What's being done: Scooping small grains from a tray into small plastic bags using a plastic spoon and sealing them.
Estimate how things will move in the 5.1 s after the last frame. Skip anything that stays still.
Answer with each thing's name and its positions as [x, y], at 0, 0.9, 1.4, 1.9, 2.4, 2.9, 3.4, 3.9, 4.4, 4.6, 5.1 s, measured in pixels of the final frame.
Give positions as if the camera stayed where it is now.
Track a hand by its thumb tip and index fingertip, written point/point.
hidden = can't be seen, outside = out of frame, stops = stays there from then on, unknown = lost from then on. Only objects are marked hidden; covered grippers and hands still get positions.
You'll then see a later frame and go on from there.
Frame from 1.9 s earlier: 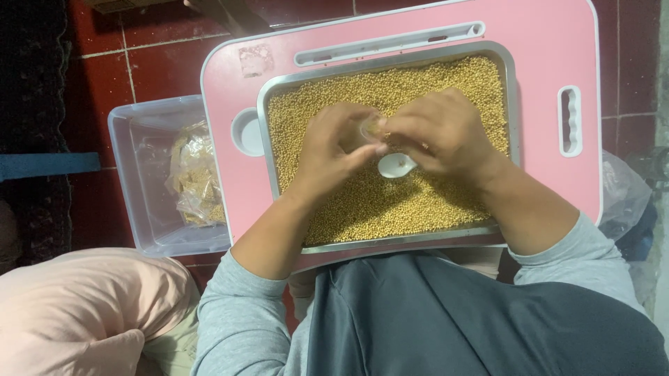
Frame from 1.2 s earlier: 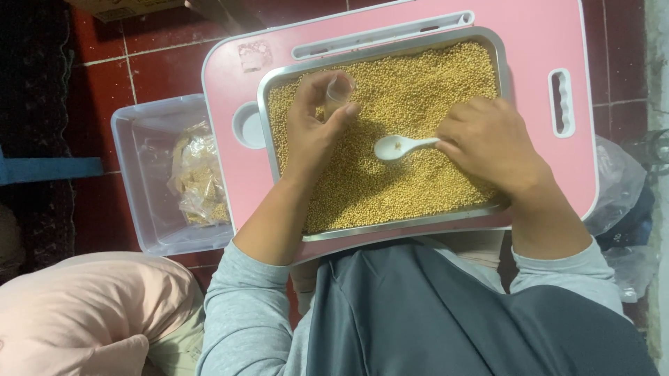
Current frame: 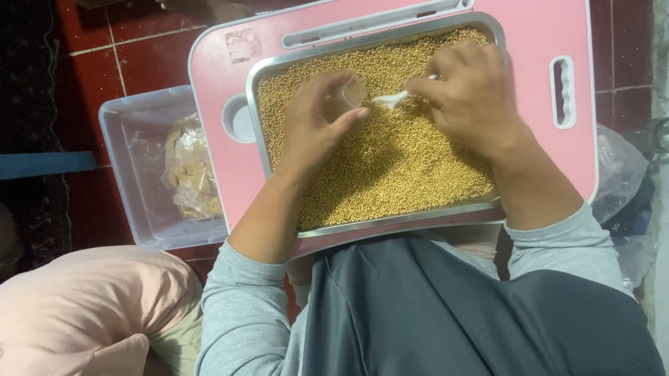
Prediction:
white plastic spoon: [403, 95] [407, 80] [397, 91] [402, 85] [418, 92] [398, 136] stops
small clear zip bag: [349, 96] [352, 105] [350, 105] [346, 103] [323, 91] [361, 110] [384, 108] [385, 110] [394, 100] [394, 100] [384, 122]
left hand: [367, 112]/[351, 75] [377, 125]/[352, 92] [373, 125]/[352, 91] [374, 118]/[352, 93] [353, 99]/[330, 74] [377, 126]/[373, 96] [385, 140]/[382, 101] [372, 129]/[378, 114] [357, 125]/[366, 109] [366, 128]/[363, 125] [375, 131]/[370, 132]
right hand: [415, 84]/[413, 80] [432, 59]/[419, 68] [419, 79]/[416, 84] [442, 70]/[430, 83] [454, 73]/[446, 80] [398, 127]/[393, 103] [405, 105]/[408, 108] [404, 109]/[402, 105] [418, 97]/[422, 103] [420, 96]/[424, 102] [400, 120]/[406, 105]

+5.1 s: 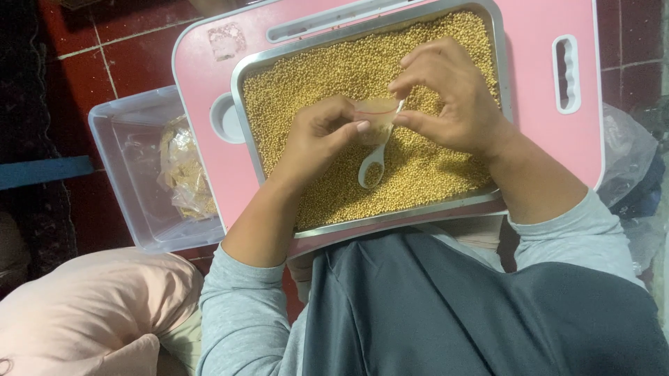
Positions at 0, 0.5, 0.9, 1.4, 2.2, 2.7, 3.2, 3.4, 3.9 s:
small clear zip bag: [374, 118] [378, 126] [379, 137] [383, 137] [382, 136] [373, 117] [372, 111] [370, 106] [343, 90]
left hand: [366, 128]/[361, 129] [378, 135]/[384, 136] [380, 139]/[380, 148] [380, 138]/[384, 143] [374, 134]/[378, 151] [359, 121]/[374, 130] [351, 114]/[365, 118] [346, 110]/[358, 119] [325, 96]/[335, 101]
right hand: [390, 116]/[397, 100] [388, 121]/[394, 119] [385, 132]/[389, 132] [396, 124]/[400, 129] [393, 119]/[395, 124] [392, 140]/[375, 122] [387, 130]/[401, 132] [390, 119]/[395, 112] [639, 81]/[616, 88]

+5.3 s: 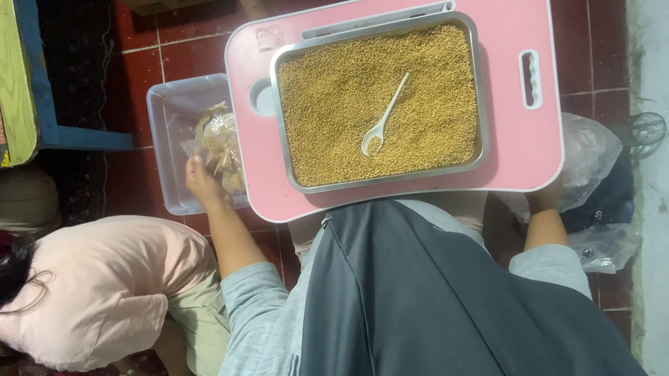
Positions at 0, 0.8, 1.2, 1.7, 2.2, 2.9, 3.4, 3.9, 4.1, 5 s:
small clear zip bag: hidden hidden hidden hidden hidden [463, 121] [372, 145] [362, 140] stops
left hand: [196, 156]/[197, 152] [215, 160]/[214, 152] [218, 158]/[218, 151] [214, 165]/[214, 156] [201, 155]/[182, 146] [307, 125]/[320, 116] [381, 152]/[371, 119] [360, 136]/[361, 137] [360, 134]/[363, 134] [366, 148]/[362, 122]
right hand: [524, 164]/[537, 157] [535, 166]/[541, 166] [541, 158]/[541, 155] [528, 166]/[537, 169] [562, 167]/[559, 163] [475, 102]/[484, 90] [384, 140]/[388, 132] [384, 132]/[381, 125] [372, 148]/[370, 135] [381, 129]/[376, 125]

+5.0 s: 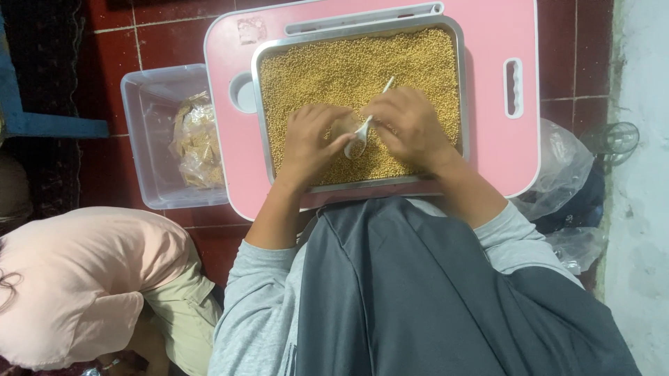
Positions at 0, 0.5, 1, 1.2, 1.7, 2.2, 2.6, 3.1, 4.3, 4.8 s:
white plastic spoon: [366, 125] [369, 119] [397, 95] [394, 107] [399, 98] [374, 100] [359, 111] [381, 99] [371, 114] [371, 114]
small clear zip bag: [349, 125] [324, 111] [323, 109] [324, 108] [326, 111] [328, 114] [328, 119] [314, 115] [357, 116] [355, 116]
left hand: [354, 136]/[351, 109] [334, 116]/[329, 94] [334, 116]/[326, 90] [337, 115]/[329, 90] [339, 118]/[331, 92] [342, 123]/[335, 101] [344, 125]/[336, 103] [331, 117]/[322, 97] [356, 127]/[358, 117] [348, 126]/[350, 115]
right hand: [370, 117]/[365, 112] [387, 99]/[391, 102] [424, 84]/[418, 83] [417, 107]/[413, 105] [432, 89]/[429, 84] [412, 91]/[409, 87] [393, 105]/[386, 103] [427, 94]/[423, 87] [373, 112]/[370, 106] [378, 110]/[372, 105]

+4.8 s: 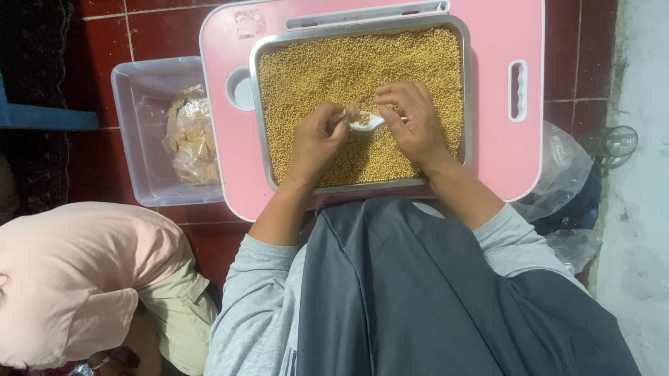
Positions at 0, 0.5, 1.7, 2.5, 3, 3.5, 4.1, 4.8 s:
left hand: [349, 123]/[351, 112] [353, 120]/[347, 110] [361, 125]/[367, 120] [359, 125]/[353, 121] [350, 121]/[349, 112] stops
right hand: [380, 108]/[374, 102] [374, 118]/[373, 118] [374, 119]/[374, 114] [381, 115]/[375, 108] [383, 109]/[376, 103] [380, 112]/[375, 110] [373, 120]/[371, 115] [373, 119]/[372, 106]

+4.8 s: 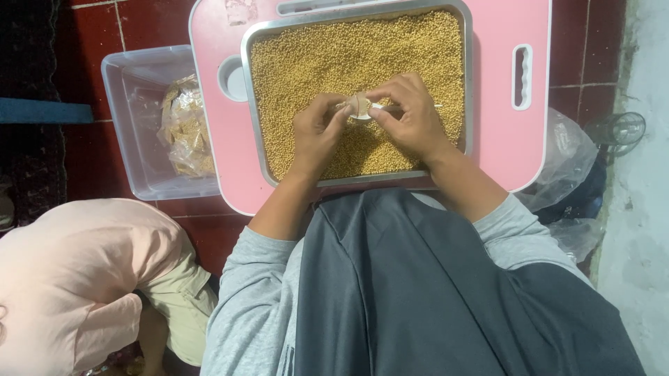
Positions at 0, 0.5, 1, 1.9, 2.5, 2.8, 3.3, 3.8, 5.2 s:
small clear zip bag: [359, 106] [360, 105] [363, 104] [365, 106] [367, 112] [368, 111] [368, 116] [368, 118] [363, 107]
left hand: [350, 111]/[349, 102] [345, 109]/[353, 104] [356, 113]/[354, 104] [360, 112]/[360, 105] [365, 115]/[362, 116] [363, 117]/[362, 116] [366, 121]/[366, 118] stops
right hand: [369, 111]/[368, 98] [371, 110]/[368, 103] [367, 114]/[367, 97] [379, 102]/[378, 106] [377, 105]/[378, 111] [379, 108]/[373, 111] [374, 114]/[374, 114] [371, 117]/[375, 116] [369, 127]/[372, 115]

